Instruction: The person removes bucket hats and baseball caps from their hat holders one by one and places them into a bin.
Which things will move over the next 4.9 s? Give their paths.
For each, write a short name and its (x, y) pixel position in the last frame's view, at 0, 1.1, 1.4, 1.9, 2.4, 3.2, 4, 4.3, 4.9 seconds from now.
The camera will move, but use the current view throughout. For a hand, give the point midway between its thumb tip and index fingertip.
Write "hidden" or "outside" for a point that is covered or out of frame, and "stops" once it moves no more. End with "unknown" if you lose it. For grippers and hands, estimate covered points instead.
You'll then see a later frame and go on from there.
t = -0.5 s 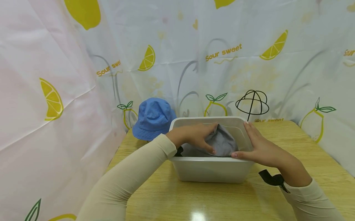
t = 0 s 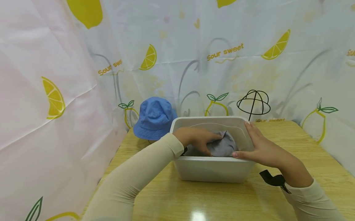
gray bucket hat: (219, 146) (218, 147) (218, 147) (217, 146) (209, 145) stops
left hand: (215, 147) (215, 150) (215, 150) (215, 146) (209, 137) (198, 121) (181, 111) (177, 108) (170, 104)

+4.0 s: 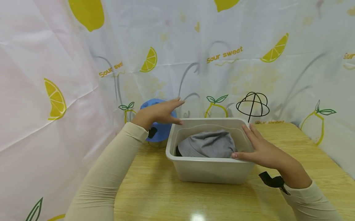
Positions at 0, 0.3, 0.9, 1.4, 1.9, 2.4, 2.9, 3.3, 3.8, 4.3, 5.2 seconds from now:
blue bucket hat: (157, 123) (157, 123) (157, 123) (157, 123) (157, 123) (157, 123) (157, 123) (167, 123) (167, 122) (169, 120) (168, 115)
left hand: (181, 112) (177, 110) (170, 106) (166, 103) (164, 103) (162, 106) (163, 105) (162, 107) (161, 106) (160, 105) (154, 103)

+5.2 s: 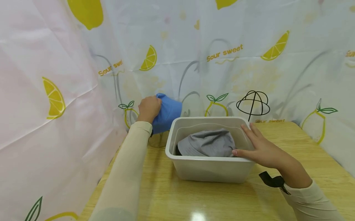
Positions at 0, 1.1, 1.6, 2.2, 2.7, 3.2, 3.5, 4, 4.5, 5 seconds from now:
blue bucket hat: (165, 114) (161, 112) (160, 111) (160, 111) (158, 108) (155, 107) (153, 104) (150, 99) (150, 97) (150, 92)
left hand: (154, 102) (148, 100) (147, 98) (148, 96) (147, 93) (143, 91) (140, 89) (136, 82) (136, 79) (137, 74)

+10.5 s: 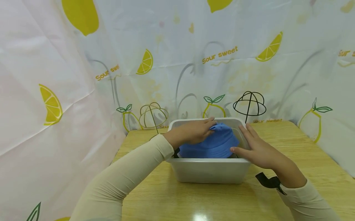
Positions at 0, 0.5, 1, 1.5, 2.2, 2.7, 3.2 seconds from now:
left hand: (213, 127) (219, 133) (219, 138) (218, 143) (217, 147) (218, 146) (215, 136)

